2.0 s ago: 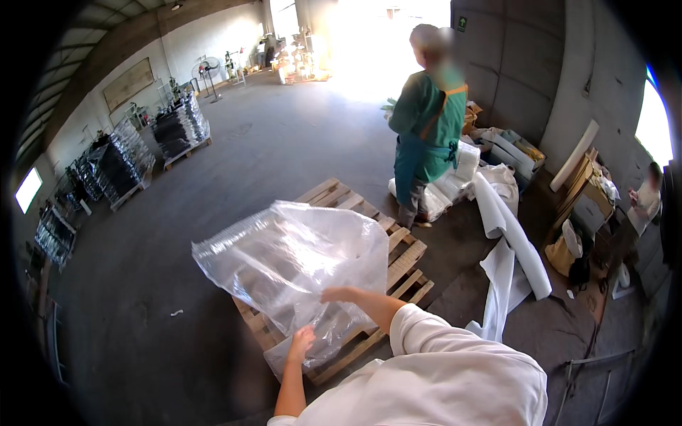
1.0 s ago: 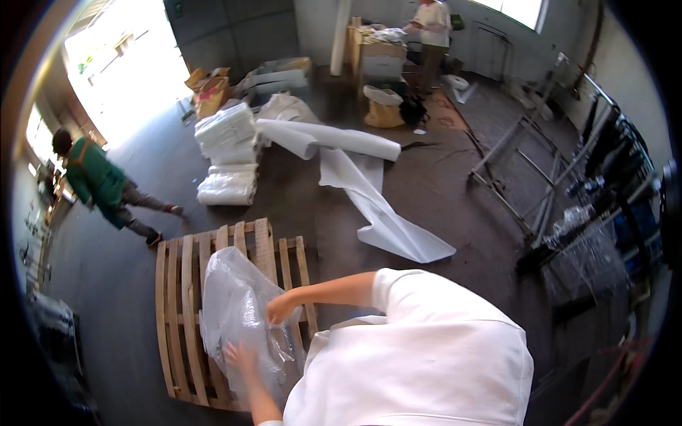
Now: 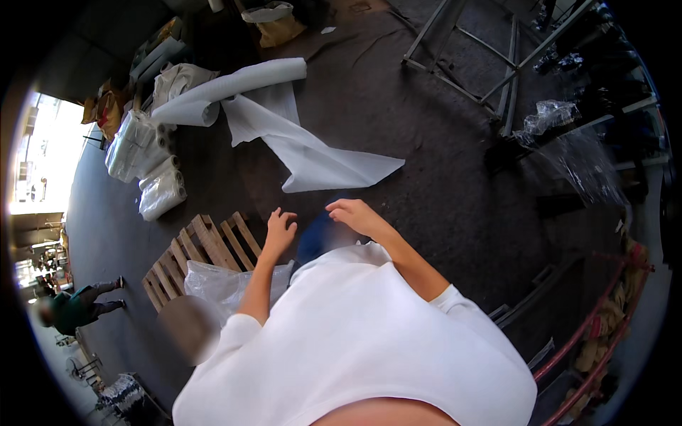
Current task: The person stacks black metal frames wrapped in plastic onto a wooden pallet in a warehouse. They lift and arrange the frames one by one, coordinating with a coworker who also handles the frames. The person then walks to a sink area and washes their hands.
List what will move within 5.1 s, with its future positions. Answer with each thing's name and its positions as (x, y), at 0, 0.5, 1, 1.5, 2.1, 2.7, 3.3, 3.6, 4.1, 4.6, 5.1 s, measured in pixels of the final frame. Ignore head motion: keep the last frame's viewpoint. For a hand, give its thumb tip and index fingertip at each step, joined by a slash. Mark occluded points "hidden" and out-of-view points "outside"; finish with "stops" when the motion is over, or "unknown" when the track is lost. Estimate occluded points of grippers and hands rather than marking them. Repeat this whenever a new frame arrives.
left hand: (294, 224)/(294, 214) (312, 143)/(313, 135) (285, 51)/(286, 48) outside outside outside outside outside unknown
right hand: (337, 213)/(330, 210) (393, 142)/(386, 143) (345, 24)/(339, 29) outside outside outside outside outside unknown

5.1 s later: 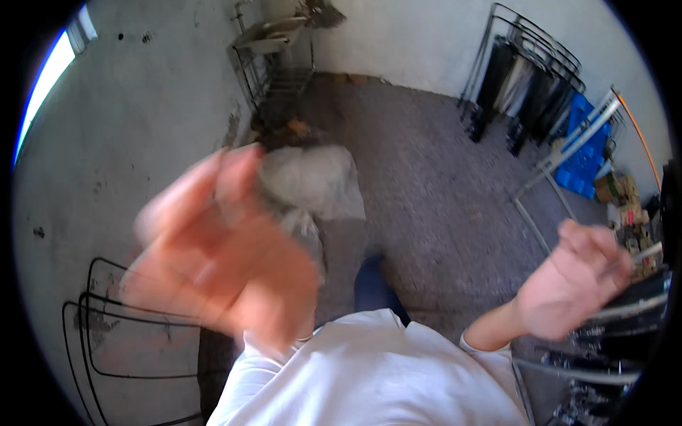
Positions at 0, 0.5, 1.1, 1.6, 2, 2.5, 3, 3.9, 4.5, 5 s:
left hand: (280, 312)/(183, 236) (298, 140)/(298, 141) (281, 28)/(282, 29) (238, 18)/(240, 19) (234, 21)/(235, 20) (233, 21)/(234, 20) (229, 24)/(234, 24) (232, 24)/(232, 28) (229, 23)/(233, 23) (231, 25)/(228, 28)
right hand: (588, 295)/(609, 236) (369, 44)/(365, 38) outside outside (227, 7)/(228, 8) (227, 8)/(228, 8) (230, 6)/(231, 7) (232, 30)/(227, 35) (237, 22)/(231, 25) (235, 22)/(231, 26)

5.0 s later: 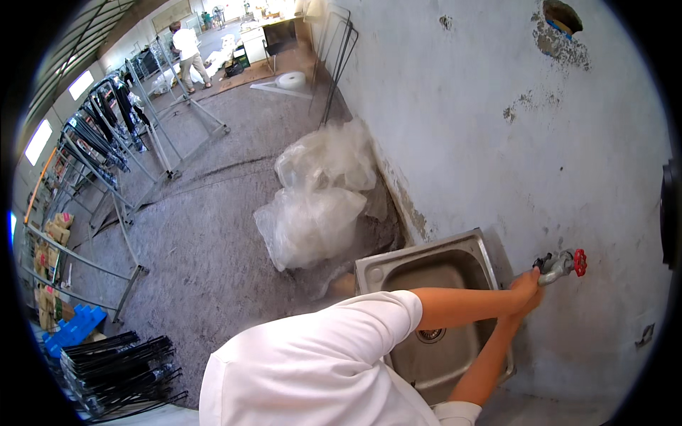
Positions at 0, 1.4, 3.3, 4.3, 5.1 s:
left hand: (539, 283)/(538, 279) (515, 285)/(521, 271) (498, 285)/(498, 287) (521, 283)/(517, 297) (508, 302)/(513, 300)
right hand: (532, 285)/(529, 272) (519, 276)/(514, 257) (492, 289)/(478, 288) (514, 273)/(510, 270) (524, 289)/(517, 293)

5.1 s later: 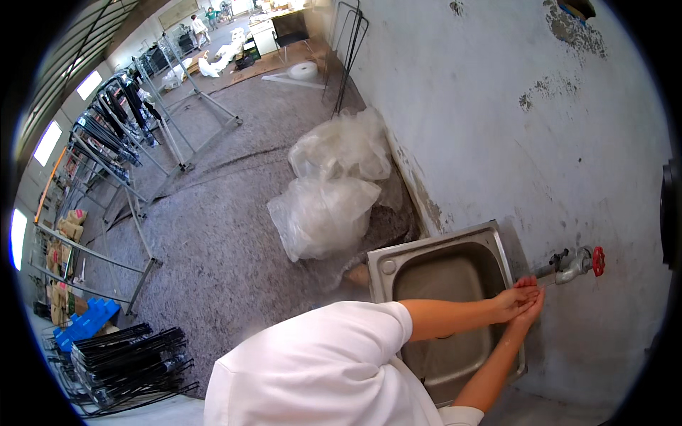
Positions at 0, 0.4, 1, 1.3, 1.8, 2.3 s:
left hand: (524, 297)/(529, 294) (499, 282)/(510, 284) (517, 267)/(524, 279) (507, 298)/(507, 295) (397, 292)/(408, 283) (160, 269)/(158, 266)
right hand: (540, 284)/(533, 288) (521, 275)/(514, 273) (584, 250)/(589, 227) (600, 236)/(603, 245) (607, 219)/(621, 221) (276, 126)/(284, 128)

